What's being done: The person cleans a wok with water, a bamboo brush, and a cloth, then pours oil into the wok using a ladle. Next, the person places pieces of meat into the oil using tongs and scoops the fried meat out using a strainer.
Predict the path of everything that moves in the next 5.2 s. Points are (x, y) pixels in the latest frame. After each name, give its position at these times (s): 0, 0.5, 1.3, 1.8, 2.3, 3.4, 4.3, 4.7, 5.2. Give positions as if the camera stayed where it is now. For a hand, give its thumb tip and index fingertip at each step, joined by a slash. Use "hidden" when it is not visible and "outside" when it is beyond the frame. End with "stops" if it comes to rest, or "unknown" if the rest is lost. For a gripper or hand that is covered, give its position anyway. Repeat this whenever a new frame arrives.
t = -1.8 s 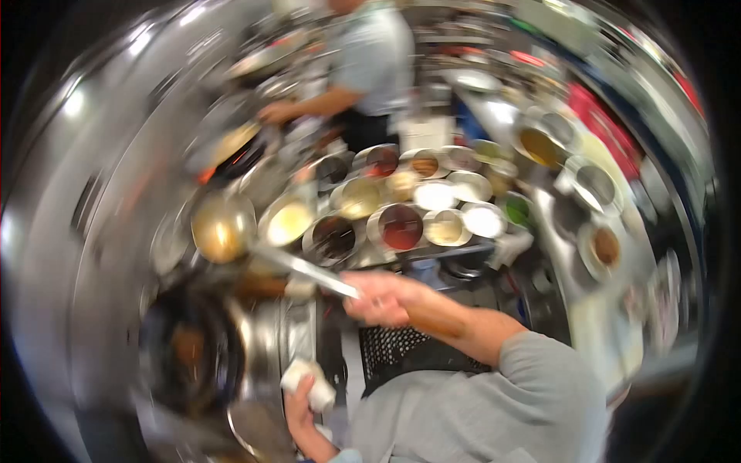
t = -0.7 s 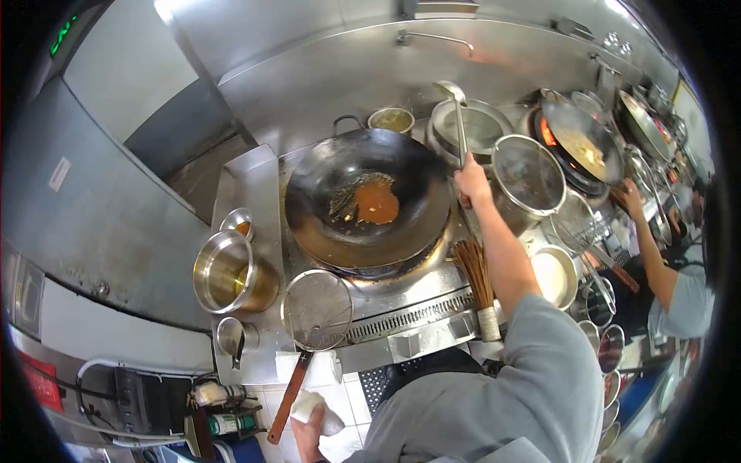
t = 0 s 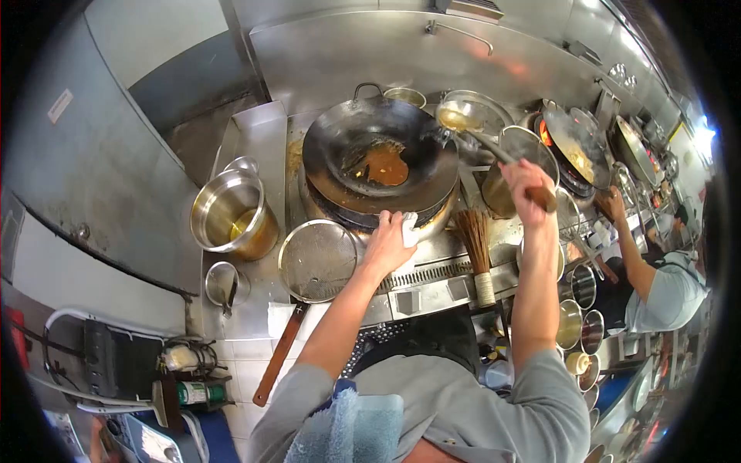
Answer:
steel ladle with wooden handle: (489, 145) (487, 128) (486, 156) (361, 191) (349, 195) (368, 209) (365, 215) (367, 212) (343, 205)
bamboo wok brush: (478, 255) (478, 255) (478, 255) (476, 235) (488, 242) (397, 170) (381, 179) (391, 150) (437, 126)
white cloth: (408, 231) (404, 227) (391, 252) (332, 199) (330, 241) (328, 227) (315, 243) (326, 234) (330, 263)
left hand: (414, 242)/(398, 216) (415, 237)/(398, 216) (382, 224)/(409, 225) (369, 204)/(385, 201) (329, 209)/(359, 215) (325, 221)/(350, 217) (327, 238)/(339, 232) (327, 232)/(347, 228) (346, 265)/(339, 252)
right hand: (526, 161)/(512, 159) (482, 158)/(486, 154) (523, 170)/(528, 177) (475, 257)/(484, 261) (500, 283)/(501, 268) (432, 176)/(426, 169) (414, 186)/(409, 178) (423, 176)/(418, 164) (474, 149)/(467, 131)

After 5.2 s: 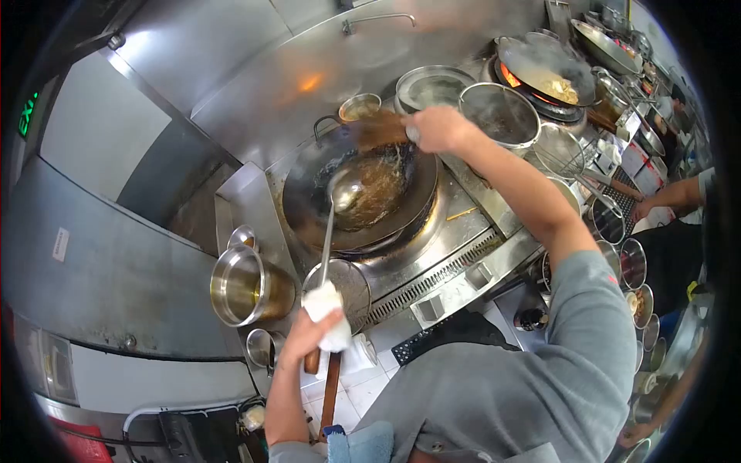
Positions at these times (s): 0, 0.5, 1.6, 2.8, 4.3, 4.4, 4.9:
steel ladle with wooden handle: (328, 249) (316, 241) (226, 298) (233, 302) stops
large black wok: (359, 185) (359, 185) (359, 185) (359, 185) (327, 186) (323, 185) (320, 187)
bamboo wok brush: (388, 130) (393, 107) (341, 203) (353, 190) (411, 217) (423, 224) (465, 188)
white cloth: (328, 314) (328, 325) (255, 347) (339, 399) (329, 266) (334, 266) (350, 279)
left hand: (341, 311)/(333, 300) (328, 338)/(321, 322) (260, 344)/(248, 340) (344, 392)/(332, 391) (328, 256)/(324, 249) (331, 258)/(327, 252) (345, 272)/(333, 266)
right hand: (424, 142)/(412, 126) (438, 134)/(425, 106) (362, 216)/(353, 196) (379, 199)/(371, 180) (431, 253)/(439, 227) (440, 267)/(447, 242) (490, 237)/(495, 201)

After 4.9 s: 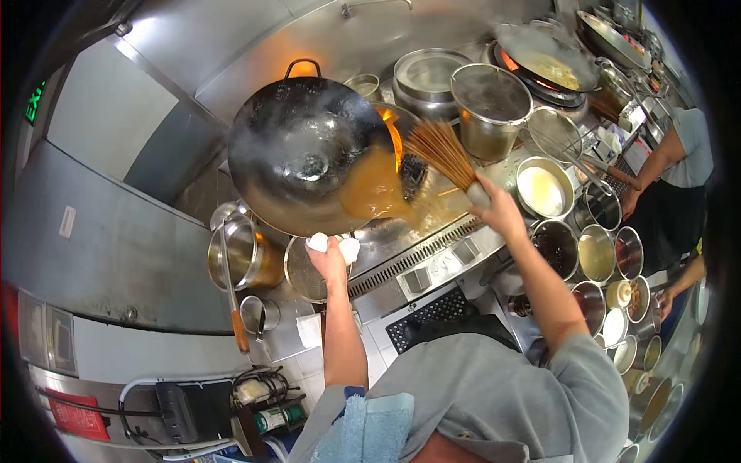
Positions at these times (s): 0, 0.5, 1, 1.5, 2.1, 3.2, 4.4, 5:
large black wok: (313, 159) (310, 154) (315, 149) (331, 161) (367, 158) (360, 150) (366, 167) (382, 174)
bamboo wok brush: (449, 160) (408, 176) (406, 150) (470, 197) (477, 209) (477, 209) (472, 207) (481, 209)
white cloth: (336, 245) (338, 254) (333, 251) (330, 248) (359, 223) (385, 297) (376, 220) (373, 239)
mesh strainer with metal handle: (492, 95) (492, 95) (492, 95) (492, 95) (492, 95) (483, 17) (485, 83) (485, 83)
left hand: (331, 238)/(321, 233) (344, 249)/(321, 244) (337, 245)/(316, 237) (325, 236)/(325, 231) (342, 209)/(352, 209) (394, 290)/(388, 284) (386, 217)/(370, 195) (384, 232)/(377, 210)
right hand: (472, 208)/(479, 173) (438, 176)/(422, 165) (437, 154)/(414, 141) (485, 230)/(485, 208) (605, 163)/(603, 134) (587, 126)/(574, 114) (491, 239)/(492, 233) (498, 227)/(486, 231)

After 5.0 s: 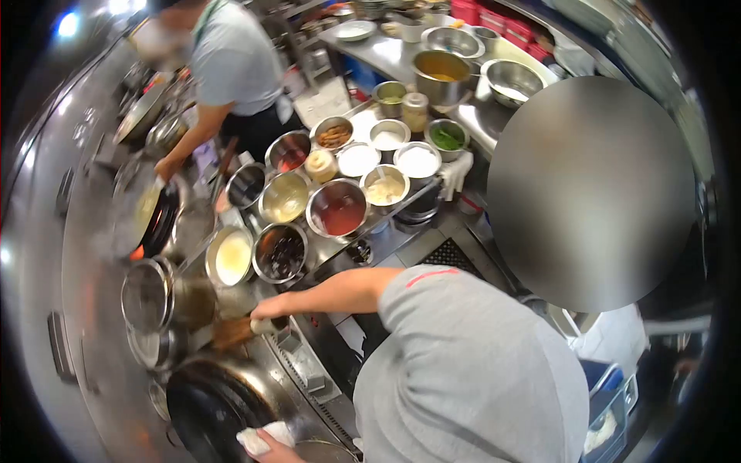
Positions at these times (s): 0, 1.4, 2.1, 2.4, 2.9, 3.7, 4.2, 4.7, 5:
large black wok: (218, 417) (216, 444) (213, 437) (213, 437) (214, 436) (214, 430) stops
bamboo wok brush: (243, 331) (242, 445) (142, 405) (232, 425) (233, 425) (149, 368) (239, 334) stops
white cloth: (265, 438) (249, 435) (247, 436) (249, 436) (249, 436) (252, 435) (254, 427) (247, 432) (271, 453)
mesh strainer with metal handle: (147, 295) (147, 295) (147, 295) (147, 295) (147, 295) (147, 295) (147, 295) (87, 293) (66, 300)
left hand: (257, 430)/(241, 432) (250, 431)/(243, 439) (246, 429)/(242, 438) (249, 429)/(243, 437) (247, 430)/(246, 437) (248, 428)/(246, 434) (248, 421)/(246, 427) (241, 427)/(230, 438) outside/(259, 459)
right hand: (254, 319)/(261, 327) (228, 431)/(227, 434) (161, 395)/(151, 397) (211, 411)/(213, 417) (213, 414)/(213, 419) (170, 363)/(149, 351) (250, 322)/(240, 316) (136, 244)/(131, 250) (109, 253)/(104, 259)

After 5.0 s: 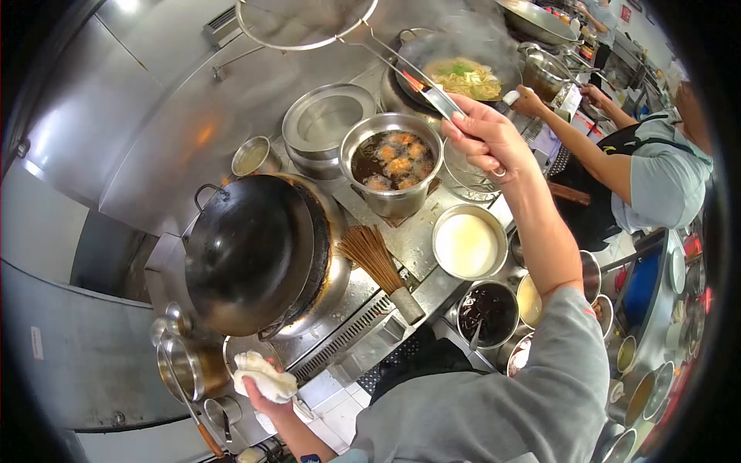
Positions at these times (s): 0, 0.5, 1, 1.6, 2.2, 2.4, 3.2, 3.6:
white cloth: (264, 376) (288, 425) (287, 444) (268, 416) (277, 375) (270, 374) (317, 428) (345, 453)
mesh strainer with metal handle: (310, 16) (235, 124) (174, 253) (134, 248) (245, 307) (235, 318) (272, 332) hidden
left hand: (243, 378)/(247, 357) (273, 423)/(286, 403) (279, 444)/(282, 431) (250, 411)/(268, 395) (254, 370)/(277, 352) (250, 371)/(269, 349) (274, 422)/(267, 404) (346, 450)/(348, 435)
right hand: (458, 115)/(434, 95) (323, 183)/(314, 180) (177, 252)/(180, 248) (235, 297)/(232, 294) (304, 388)/(305, 340) (287, 402)/(293, 359) (372, 396)/(363, 381) (464, 411)/(463, 408)

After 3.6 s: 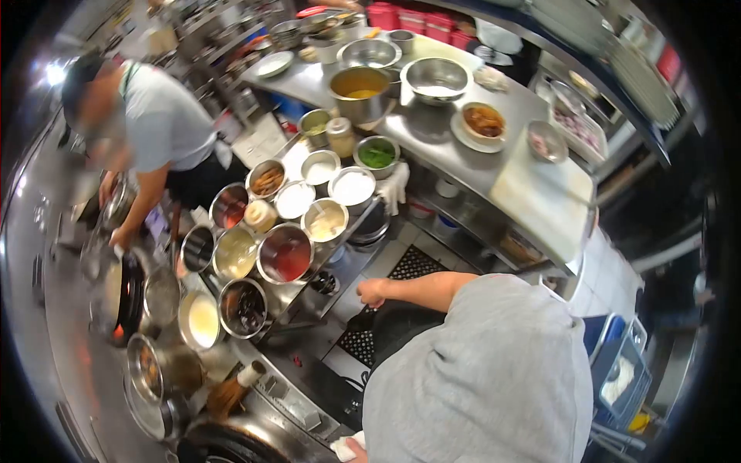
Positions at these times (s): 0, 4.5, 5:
white cloth: (347, 446) hidden (360, 458)

